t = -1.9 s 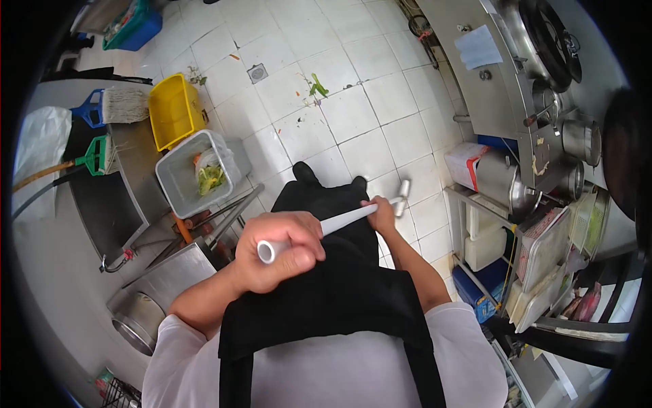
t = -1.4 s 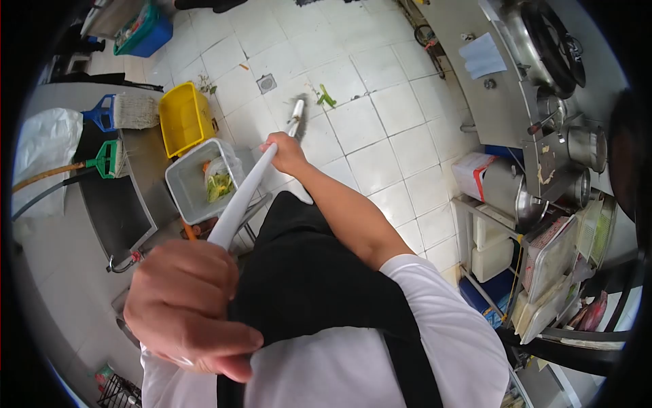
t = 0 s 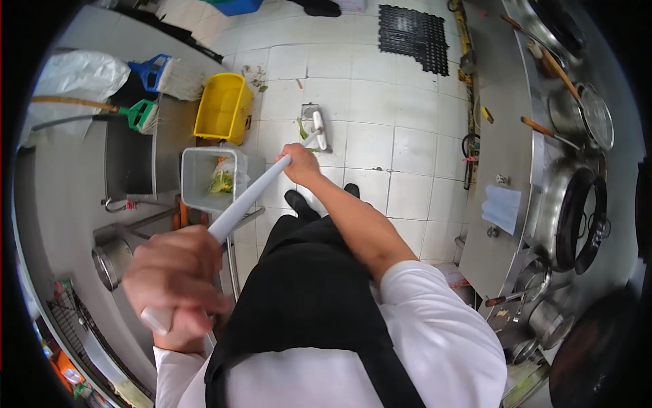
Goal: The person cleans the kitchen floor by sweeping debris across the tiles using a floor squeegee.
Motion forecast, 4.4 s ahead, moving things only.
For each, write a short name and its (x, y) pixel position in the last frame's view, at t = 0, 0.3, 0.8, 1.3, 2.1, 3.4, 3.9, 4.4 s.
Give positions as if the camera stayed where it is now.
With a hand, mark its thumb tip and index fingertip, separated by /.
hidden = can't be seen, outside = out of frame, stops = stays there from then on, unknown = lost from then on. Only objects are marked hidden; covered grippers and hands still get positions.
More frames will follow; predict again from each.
white long-handled floor squeegee: (271, 174) (247, 203) (177, 200) (172, 190) (379, 75) (251, 19) (320, 42) (277, 1)
green vegetable scraps: (303, 130) (284, 131) (284, 131) (183, 137) (283, 123) stops
left hand: (213, 338)/(216, 303) (124, 317)/(152, 292) (81, 313)/(94, 298) (95, 292)/(105, 277) (327, 39)/(334, 38) outside outside outside
right hand: (275, 159)/(284, 160) (276, 185)/(286, 187) (220, 186)/(230, 185) (211, 175)/(221, 175) (400, 96)/(405, 99) (274, 55)/(278, 54) (349, 74)/(362, 78) (283, 63)/(292, 65)

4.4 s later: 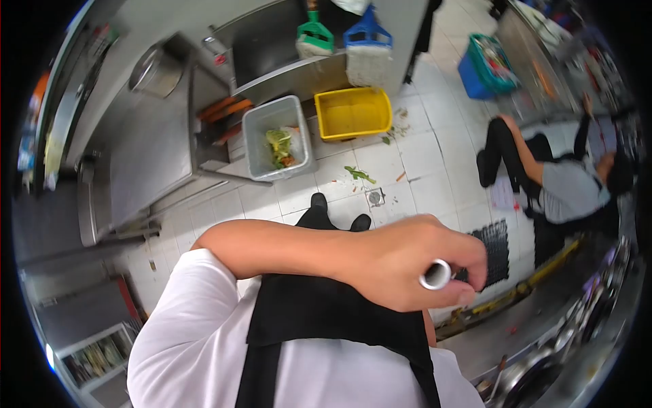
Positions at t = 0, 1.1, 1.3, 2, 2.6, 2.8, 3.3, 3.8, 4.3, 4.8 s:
white long-handled floor squeegee: (438, 273) (349, 151) (342, 145) (356, 148) (260, 148) (289, 153) (233, 126) (254, 122) (264, 147) (271, 133)
gray plastic waste bin: (277, 139) (278, 140) (283, 141) (281, 209) (275, 231) stops
left hand: (463, 302)/(475, 282) (275, 173)/(277, 177) (278, 171)/(281, 174) (272, 243)/(276, 246) (319, 174)/(309, 148) (329, 164)/(327, 153) (270, 130)/(269, 129) (268, 115)/(263, 114) (289, 150)/(283, 154) (299, 132)/(294, 135)
right hand: (394, 230)/(395, 238) (379, 144)/(382, 156) (366, 135)/(372, 145) (378, 133)/(386, 143) (260, 126)/(277, 141) (214, 131)/(243, 139) (163, 96)/(202, 101) (233, 130)/(237, 130) (240, 141)/(245, 151) (246, 124)/(261, 144)

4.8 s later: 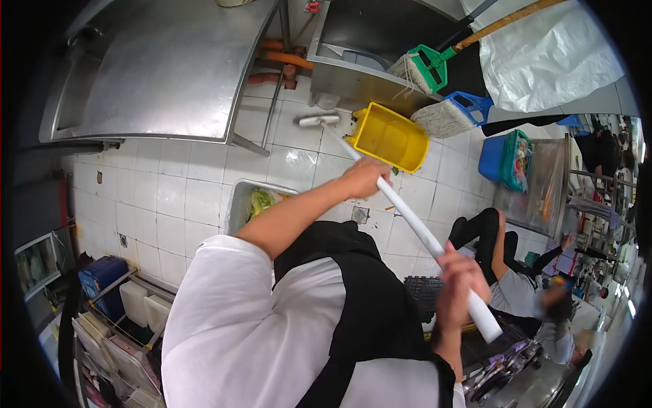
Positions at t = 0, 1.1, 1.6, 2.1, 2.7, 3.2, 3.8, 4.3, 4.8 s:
white long-handled floor squeegee: (394, 199) (337, 139) (359, 201) (429, 265) (471, 279) (460, 298) (474, 283) (470, 292) (477, 275)
green vegetable scraps: (354, 184) (354, 184) (354, 184) (354, 184) (444, 251) (385, 199) stops
left hand: (389, 183)/(381, 180) (337, 120)/(336, 119) (358, 190)/(358, 189) (420, 250)/(416, 242) (447, 253)/(444, 252) (422, 277)/(421, 275) (445, 257)/(443, 256) (447, 266)/(443, 265) (456, 256)/(453, 253)
right hand: (457, 267)/(444, 278) (332, 204)/(343, 208) (403, 260)/(411, 271) (489, 368)/(490, 353) (530, 343)/(520, 339) (524, 349)/(520, 339) (527, 347)/(526, 337) (536, 368)/(535, 353) (532, 372)/(534, 357)

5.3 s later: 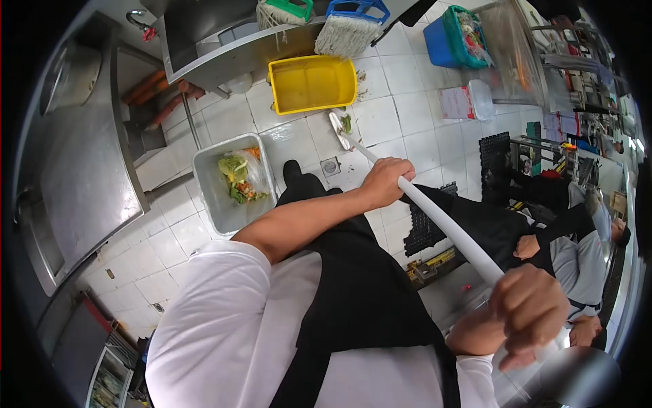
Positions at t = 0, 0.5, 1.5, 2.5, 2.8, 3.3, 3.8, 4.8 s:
white long-handled floor squeegee: (419, 198) (449, 170) (491, 138) (553, 171) (552, 199) (562, 183) (566, 189) (584, 140)
green vegetable scraps: (346, 123) (374, 127) (429, 136) hidden hidden hidden hidden hidden
left hand: (412, 175)/(409, 175) (410, 157)/(413, 152) (597, 151)/(587, 140) (608, 161)/(604, 163) (583, 197)/(581, 196) (590, 195)/(586, 192) (595, 197)/(590, 194) (600, 161)/(599, 158)
right hand: (501, 365)/(516, 338) (546, 238)/(559, 185) (436, 138)/(435, 135) (510, 174)/(509, 181) (526, 199)/(525, 205) (538, 173)/(536, 176) (542, 181)/(541, 187) (568, 130)/(568, 133)

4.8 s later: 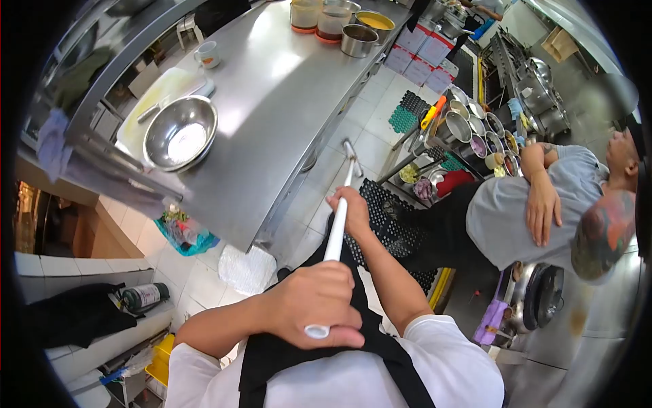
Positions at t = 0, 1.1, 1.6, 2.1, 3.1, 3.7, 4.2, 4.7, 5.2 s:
white long-handled floor squeegee: (339, 220) (398, 62) (407, 59) (409, 52) (385, 82) (333, 172) (353, 193) (347, 224) (355, 242)
left hand: (360, 344)/(356, 327) (415, 52)/(414, 51) (429, 55)/(427, 52) (452, 34)/(447, 31) (408, 78)/(405, 77) (379, 181)/(375, 177) (394, 254)/(385, 247) (401, 266)/(396, 266) (415, 293)/(406, 292)
right hand: (328, 199)/(337, 199) (385, 70)/(389, 72) (393, 67)/(397, 70) (387, 72)/(393, 78) (371, 89)/(376, 92) (317, 175)/(325, 179) (338, 180)/(345, 186) (327, 213)/(334, 217) (333, 226)/(340, 230)

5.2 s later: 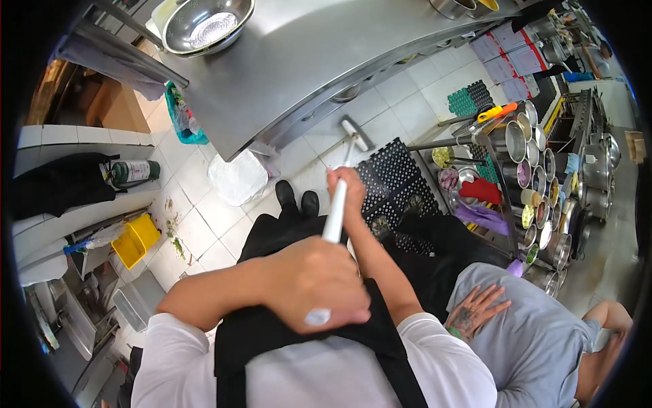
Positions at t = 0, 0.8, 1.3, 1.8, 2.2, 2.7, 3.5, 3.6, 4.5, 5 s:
white long-handled floor squeegee: (337, 203) (272, 240) (201, 316) (216, 304) (231, 321) (211, 342) (199, 360) (204, 355) (146, 353) (187, 341)
left hand: (362, 314)/(352, 306) (289, 350)/(281, 347) outside (208, 384)/(201, 381) outside/(214, 403) outside outside outside outside/(130, 406) (156, 384)/(156, 381)
right hand: (330, 171)/(336, 178) (274, 203)/(283, 205) (221, 271)/(231, 274) (232, 260)/(241, 262) (248, 265)/(259, 268) (225, 289)/(236, 290) (214, 323)/(227, 320) (220, 314)/(233, 314) (166, 328)/(172, 327) (212, 307)/(222, 310)

